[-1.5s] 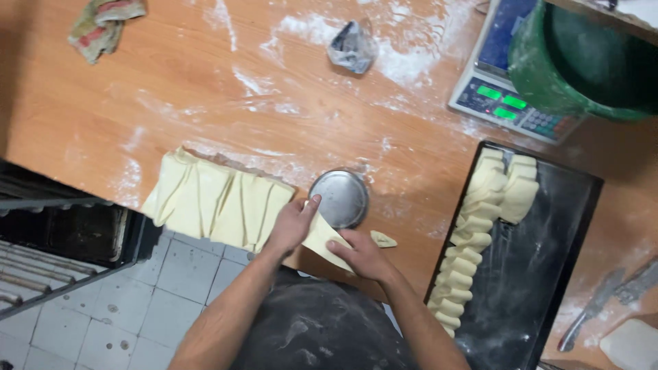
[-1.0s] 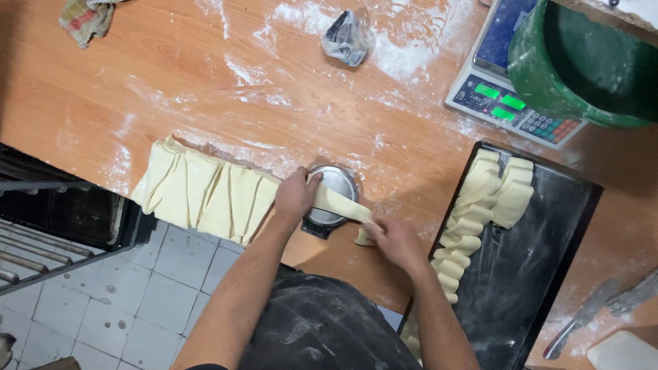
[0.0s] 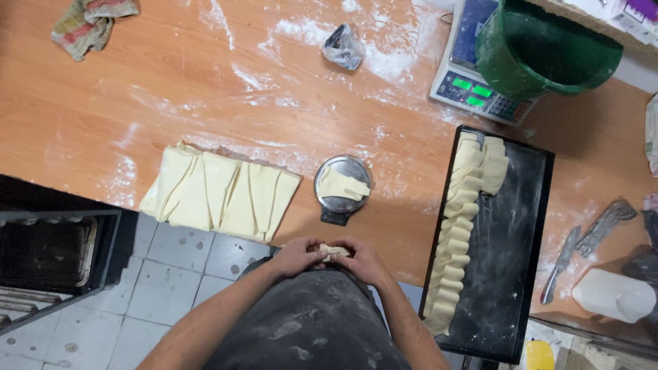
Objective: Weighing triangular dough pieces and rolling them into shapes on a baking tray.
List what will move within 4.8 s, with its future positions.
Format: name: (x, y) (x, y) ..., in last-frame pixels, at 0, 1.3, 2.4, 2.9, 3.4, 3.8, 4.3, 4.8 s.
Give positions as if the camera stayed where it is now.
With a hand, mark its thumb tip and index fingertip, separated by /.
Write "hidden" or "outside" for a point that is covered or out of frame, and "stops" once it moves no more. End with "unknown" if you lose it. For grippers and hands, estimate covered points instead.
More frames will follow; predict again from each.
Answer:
dough triangle: (341, 186) (341, 186) (353, 182) (355, 184) (341, 182) (347, 188) (346, 189) (334, 186)
small dough scrap: (332, 252) (356, 183) hidden hidden hidden hidden hidden hidden
left hand: (323, 252)/(326, 248) (280, 227)/(277, 221) (329, 221)/(326, 215) (347, 189)/(345, 179) (345, 209)/(345, 184) (337, 208)/(347, 186) (340, 220)/(347, 186) (277, 207)/(275, 179)
right hand: (334, 256)/(332, 243) (330, 267)/(331, 260) (383, 199)/(382, 188) (352, 198)/(358, 182) (352, 188)/(354, 185) (380, 205)/(384, 193) (382, 198)/(390, 196) (385, 221)/(389, 217)

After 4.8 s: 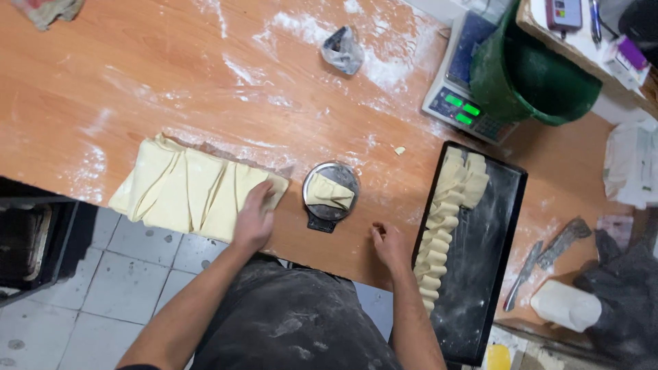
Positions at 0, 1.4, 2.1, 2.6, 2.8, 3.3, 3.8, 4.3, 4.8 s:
dough triangle: (329, 192) (335, 189) (356, 209) (452, 218) (463, 206) (470, 198) (479, 194) stops
dough triangle: hidden hidden hidden hidden hidden hidden hidden (250, 202) (290, 221)
tiny dough bit: (400, 150) (400, 150) (400, 150) (400, 150) (400, 150) (404, 180) (408, 213) hidden hidden
left hand: (268, 211)/(267, 181) (329, 214)/(329, 186) (342, 206)/(338, 196) (458, 203)/(456, 194) (478, 200)/(487, 181) (414, 163)/(421, 151) (414, 211)/(413, 197) (266, 172)/(268, 169) (294, 222)/(298, 214)
right hand: (374, 228)/(377, 224) (346, 197)/(349, 187) (376, 221)/(375, 217) (468, 225)/(469, 216) (466, 218)/(473, 215) (474, 210)/(485, 212) (402, 198)/(392, 193) (315, 229)/(308, 229) (285, 241)/(293, 223)

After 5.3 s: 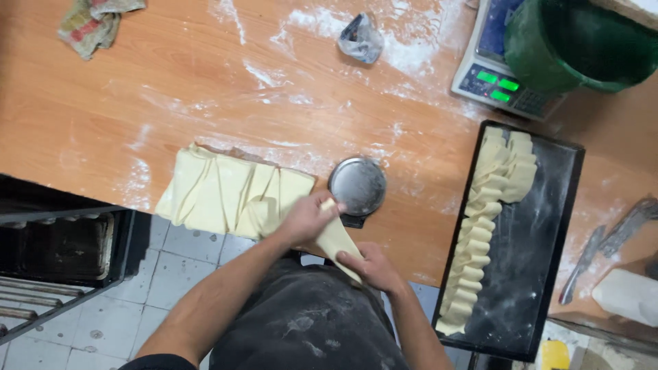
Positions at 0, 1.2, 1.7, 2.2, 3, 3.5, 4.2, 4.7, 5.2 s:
dough triangle: (337, 238) (364, 183) (358, 184) stops
dough offcut strip: hidden hidden hidden (253, 209) (294, 197) (336, 266) (318, 259) (323, 264) (328, 273)
left hand: (345, 210)/(335, 214) (259, 217)/(254, 199) (254, 198)/(254, 190) (192, 230)/(191, 225) (264, 196)/(302, 205) (338, 268)/(337, 261) (321, 257)/(321, 244) (325, 259)/(323, 253) (332, 270)/(332, 262)
right hand: (340, 253)/(337, 257) (386, 198)/(382, 188) (326, 207)/(329, 196) (252, 237)/(253, 220) (296, 229)/(299, 214) (348, 268)/(346, 260) (366, 197)/(375, 175) (334, 265)/(336, 256) (340, 277)/(340, 265)

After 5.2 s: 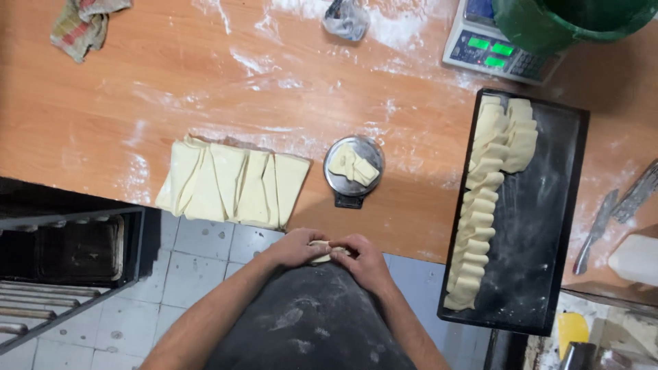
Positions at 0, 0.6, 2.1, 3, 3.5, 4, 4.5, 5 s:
dough triangle: (353, 165) (353, 165) (353, 165) (351, 170) (337, 166) (336, 161) (340, 158) (354, 177)
dough offcut strip: (322, 251) (345, 252) (346, 234) (334, 231) stops
left hand: (327, 249)/(326, 242) (354, 253)/(356, 251) (337, 236)/(330, 225) (337, 179)/(344, 168) (338, 185)/(340, 177) (337, 192)/(341, 169) (337, 196)/(343, 173) (336, 159)/(337, 147)
right hand: (334, 255)/(333, 244) (371, 200)/(368, 192) (368, 236)/(366, 231) (369, 186)/(373, 175) (349, 167)/(347, 155) (346, 180)/(349, 171) (346, 195)/(351, 174) (379, 204)/(390, 200)

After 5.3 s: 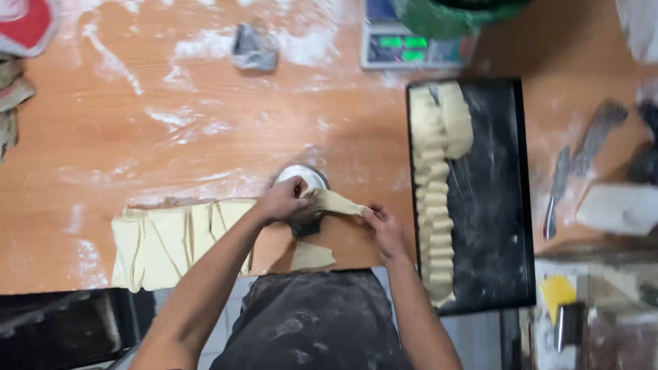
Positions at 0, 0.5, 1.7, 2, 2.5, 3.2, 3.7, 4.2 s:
dough triangle: (333, 202) (446, 181) (457, 147) stops
dough triangle: hidden hidden (242, 212) (224, 223) (216, 257) (277, 217) (287, 191) (283, 191)
left hand: (310, 204)/(303, 194) (433, 160)/(435, 157) (271, 269)/(266, 265) (216, 302)/(218, 296) (215, 271)/(212, 247) (241, 180)/(239, 179) (271, 205)/(262, 198) (300, 254)/(299, 249)
right hand: (367, 212)/(367, 208) (455, 185)/(456, 168) (278, 211)/(273, 199) (231, 215)/(235, 198) (210, 267)/(208, 250) (326, 242)/(328, 249) (321, 209)/(341, 208) (316, 259)/(314, 235)

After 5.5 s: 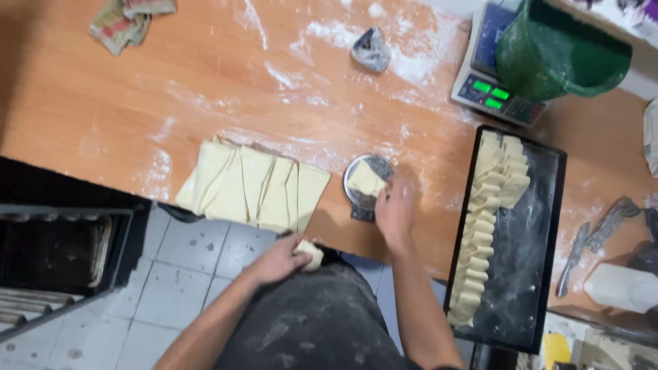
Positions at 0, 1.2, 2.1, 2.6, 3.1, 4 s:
dough offcut strip: (308, 254) (364, 245) (364, 248) (361, 251) (366, 249) (367, 238)
left hand: (309, 256)/(311, 236) (365, 245)/(361, 241) (368, 249)/(366, 243) (367, 254)/(363, 247) (362, 250)/(353, 243) (348, 211)/(339, 206)
right hand: (380, 189)/(390, 179) (373, 255)/(370, 239) (392, 177)/(390, 157) (408, 180)/(409, 167) (380, 257)/(375, 243) (392, 194)/(393, 189)

